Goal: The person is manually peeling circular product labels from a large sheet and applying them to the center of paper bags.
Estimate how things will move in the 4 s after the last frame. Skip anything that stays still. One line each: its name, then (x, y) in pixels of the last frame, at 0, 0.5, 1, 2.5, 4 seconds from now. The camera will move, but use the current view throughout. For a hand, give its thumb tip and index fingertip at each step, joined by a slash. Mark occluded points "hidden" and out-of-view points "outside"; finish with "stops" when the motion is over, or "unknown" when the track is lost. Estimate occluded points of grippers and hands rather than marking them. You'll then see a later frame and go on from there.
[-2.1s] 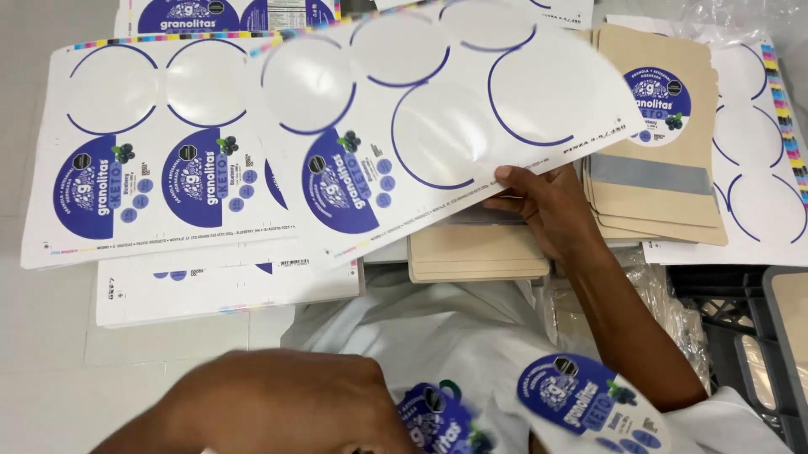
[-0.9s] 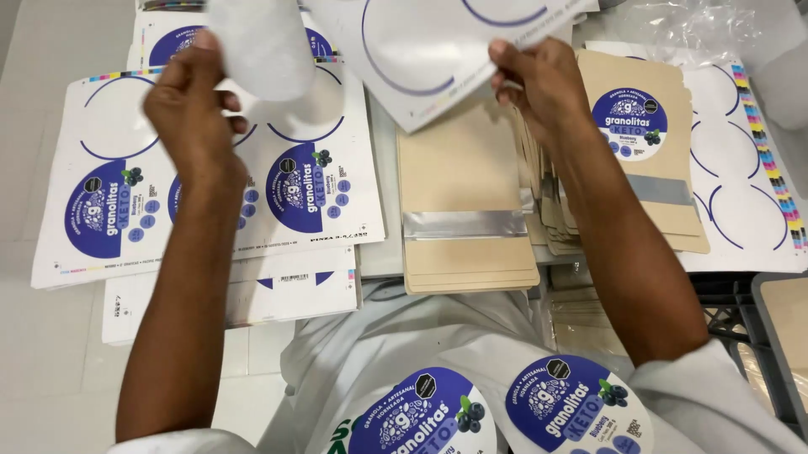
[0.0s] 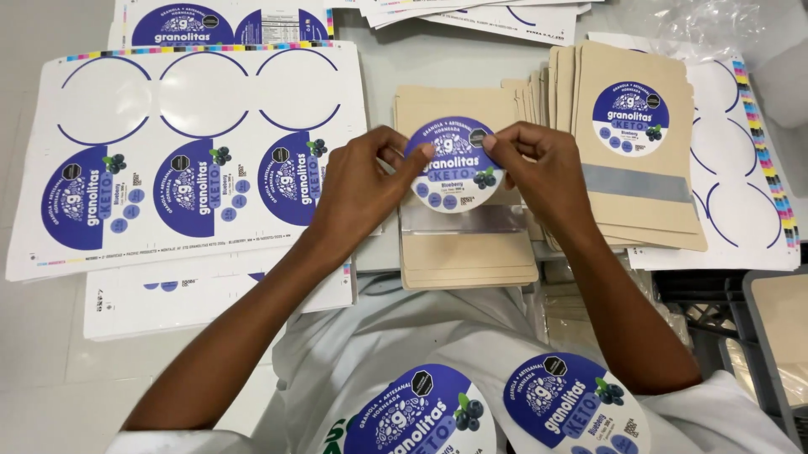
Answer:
round purple granola label: (453, 164) (458, 153) (459, 151) (641, 116) (641, 116)
round purple granola label: (420, 415) (420, 415) (420, 415) (459, 172) (472, 145)
kraft paper pouch: hidden hidden hidden (465, 191) (472, 167)
left hand: (430, 147)/(411, 151) (425, 130)/(417, 138) (421, 114)/(399, 94) (438, 152)/(421, 91) (421, 88)/(405, 62)
right hand: (484, 140)/(481, 154) (491, 130)/(493, 140) (423, 184)/(423, 132) (491, 159)/(493, 171) (514, 198)/(546, 155)

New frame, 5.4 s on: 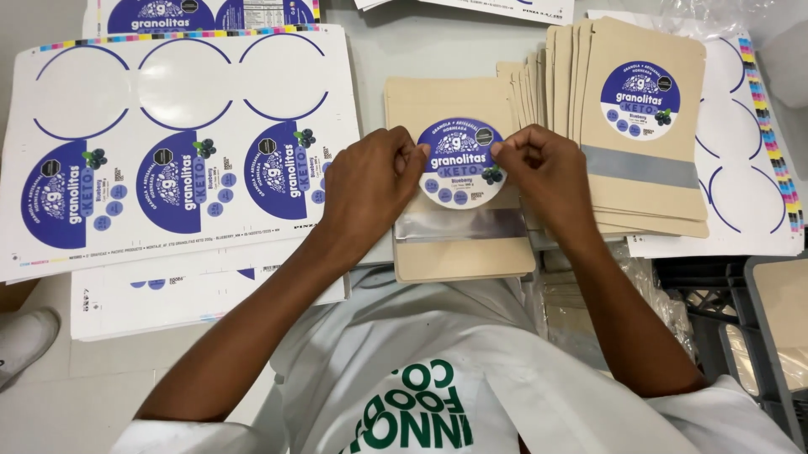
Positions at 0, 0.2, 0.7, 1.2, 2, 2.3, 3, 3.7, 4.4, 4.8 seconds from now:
white label sheet: (177, 145) (177, 145) (177, 145) (177, 145) (188, 148) (301, 160) (307, 193) (297, 219) (306, 209) (306, 210)
round purple granola label: (461, 163) (454, 159) (451, 158) (455, 153) (627, 112) stops
round purple granola label: (287, 169) (287, 169) (287, 169) (287, 169) (296, 152) (395, 178) (371, 139) (416, 170) (424, 190) (405, 174)
round purple granola label: (186, 180) (186, 180) (186, 180) (186, 180) (196, 183) (299, 202) (341, 244) (351, 259) stops
round purple granola label: (74, 194) (74, 194) (74, 194) (74, 194) (91, 203) (193, 215) (266, 311) (253, 309) stops
kraft paper pouch: (457, 180) (457, 180) (457, 180) (461, 174) (637, 131) stops
left hand: (422, 151)/(410, 172) (418, 144)/(402, 159) (418, 138)/(398, 134) (416, 108)/(405, 77) (346, 192)/(344, 179) (436, 228)/(420, 189) (324, 86)/(346, 93) (410, 155)/(384, 144) (392, 173)/(388, 179) (364, 155)/(369, 154)
right hand: (491, 147)/(497, 159) (492, 140)/(498, 153) (486, 141)/(508, 155) (464, 241)/(482, 168) (585, 141)/(556, 160) (455, 197)/(433, 194) (495, 193)/(483, 182) (443, 182)/(452, 179) (458, 139)/(456, 143) (442, 133)/(432, 143)

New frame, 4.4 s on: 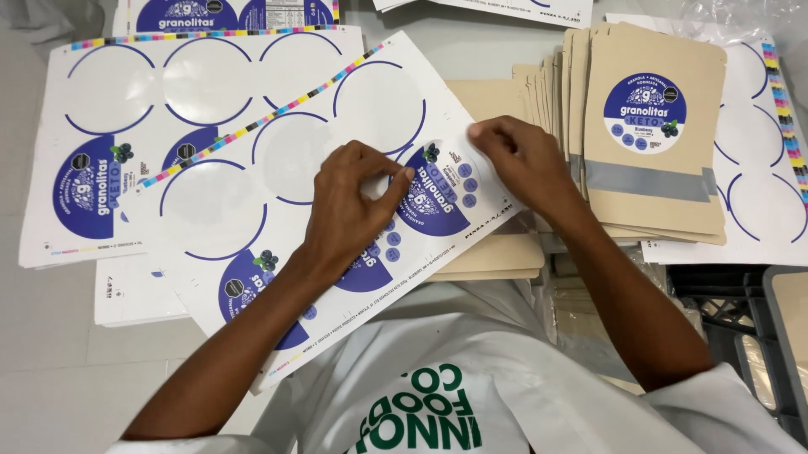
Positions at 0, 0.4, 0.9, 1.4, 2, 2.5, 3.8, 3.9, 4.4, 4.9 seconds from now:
white label sheet: (322, 202) (322, 203) (338, 202) (385, 154) (434, 157) (441, 153) (479, 107) (527, 93) (430, 38) (464, 8)
round purple granola label: (438, 187) (420, 169) (591, 410) stops
round purple granola label: (369, 256) (369, 256) (351, 234) (397, 158) (418, 177) (423, 179) (409, 403) stops
round purple granola label: (268, 299) (268, 299) (274, 294) (306, 220) (323, 208) (327, 212) (373, 150) (381, 128) (292, 28) (230, 14)
left hand: (407, 169)/(402, 175) (381, 149)/(385, 149) (487, 328)/(457, 201) (457, 215)/(442, 183) (443, 217)/(443, 188) (440, 219)/(444, 198) (389, 197)/(396, 168) (390, 177)/(399, 147) outside/(238, 2) (183, 18)/(203, 18)
right hand: (473, 137)/(471, 141) (457, 130)/(447, 140) (482, 152)/(474, 153) (470, 189)/(463, 156) (457, 209)/(451, 210) (459, 212)/(450, 212) (421, 190)/(415, 197) (441, 184)/(430, 182) (481, 17)/(485, 23) (500, 22)/(496, 21)

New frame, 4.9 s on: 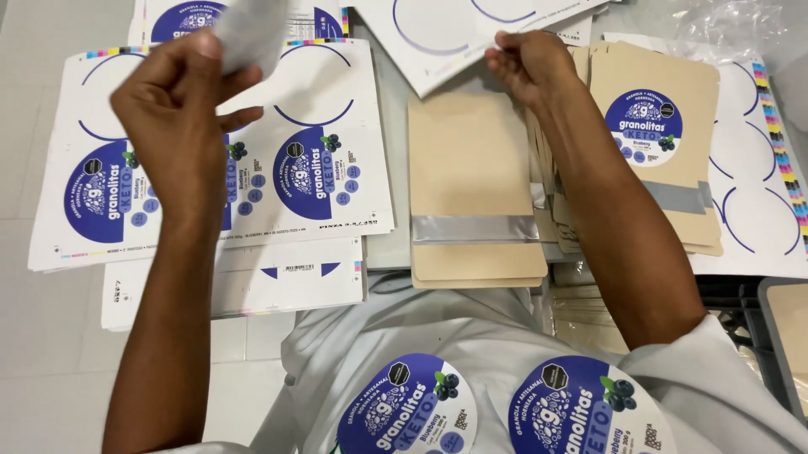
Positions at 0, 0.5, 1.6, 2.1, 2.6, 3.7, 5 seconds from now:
white label sheet: (467, 28) (485, 27) (485, 27) hidden hidden hidden hidden
round purple granola label: (408, 406) (408, 406) (408, 406) (408, 406) (423, 400) (476, 157) (660, 97)
round purple granola label: (252, 32) (449, 147) (464, 167) (484, 160) (652, 115) (652, 115) hidden
kraft paper pouch: (473, 187) (473, 187) (473, 187) (491, 175) (653, 140) (653, 140) hidden
kraft paper pouch: hidden hidden hidden hidden (477, 183) (477, 183) (659, 123)
left hand: (212, 34)/(227, 35) (418, 212)/(418, 114) (431, 125)/(412, 107) (439, 108)/(422, 81) (430, 359)/(430, 356) (448, 128)/(433, 134) (596, 389)/(585, 386)
right hand: (501, 41)/(498, 40) (479, 132)/(472, 149) (481, 162)/(500, 134) (530, 204)/(562, 164) (717, 146)/(751, 129) (501, 153)/(506, 162) (706, 150)/(710, 139)

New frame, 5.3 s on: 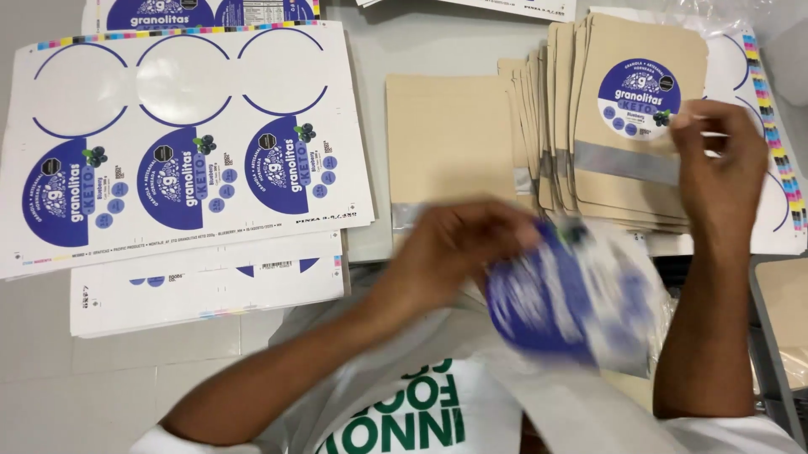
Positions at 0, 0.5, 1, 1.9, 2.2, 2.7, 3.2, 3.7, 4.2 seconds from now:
white label sheet: (181, 141) (181, 141) (181, 141) (181, 141) (181, 141) (181, 141) (181, 141) (201, 154) (309, 160)
round purple granola label: (574, 293) (464, 149) (458, 149) (456, 150) (450, 150) (450, 150) (660, 71) (640, 110) (640, 110)
round purple granola label: (292, 164) (292, 164) (292, 164) (292, 164) (292, 164) (292, 164) (292, 164) (299, 165) (397, 187)
round purple granola label: (187, 178) (187, 178) (187, 178) (187, 178) (187, 178) (187, 178) (187, 178) (208, 189) (308, 202)
round purple granola label: (76, 192) (76, 192) (76, 192) (76, 192) (76, 192) (76, 192) (76, 192) (99, 208) (206, 200)
kraft paper pouch: (452, 151) (452, 151) (452, 151) (452, 151) (452, 151) (452, 151) (643, 116) (638, 132) (638, 132)
left hand: (529, 240)/(540, 230) (428, 135)/(413, 153) (418, 122)/(407, 132) (419, 130)/(414, 128) (419, 116)/(401, 87) (409, 107)/(404, 75) (389, 228)/(349, 150) (389, 195)/(375, 208) (431, 216)/(432, 200)
right hand: (683, 118)/(684, 113) (498, 135)/(504, 145) (503, 137)/(499, 152) (495, 141)/(498, 157) (488, 137)/(515, 147) (453, 240)/(459, 176) (701, 118)/(728, 103) (494, 161)/(458, 196) (453, 208)/(437, 187)

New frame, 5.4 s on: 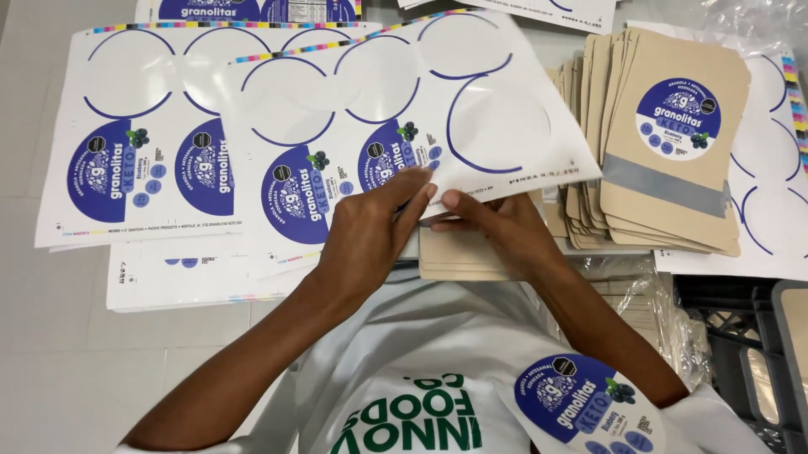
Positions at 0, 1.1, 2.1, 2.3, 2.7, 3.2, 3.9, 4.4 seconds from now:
white label sheet: (398, 132) (442, 118) (449, 27) (450, 27) (503, 2) stops
round purple granola label: (399, 158) (425, 397) stops
round purple granola label: (308, 193) (367, 179) (327, 18) (240, 14) (315, 30) (482, 147) stops
left hand: (434, 189)/(432, 173) (404, 213)/(385, 179) outside/(283, 7) outside/(209, 12) (281, 17)/(292, 16) (462, 164)/(428, 100) (454, 135)/(438, 138) (442, 110)/(427, 70)
right hand: (443, 196)/(443, 178) (444, 198)/(448, 170) outside/(510, 12) (534, 9)/(562, 21) outside (511, 130)/(502, 147) (514, 134)/(524, 156) (462, 239)/(457, 178)

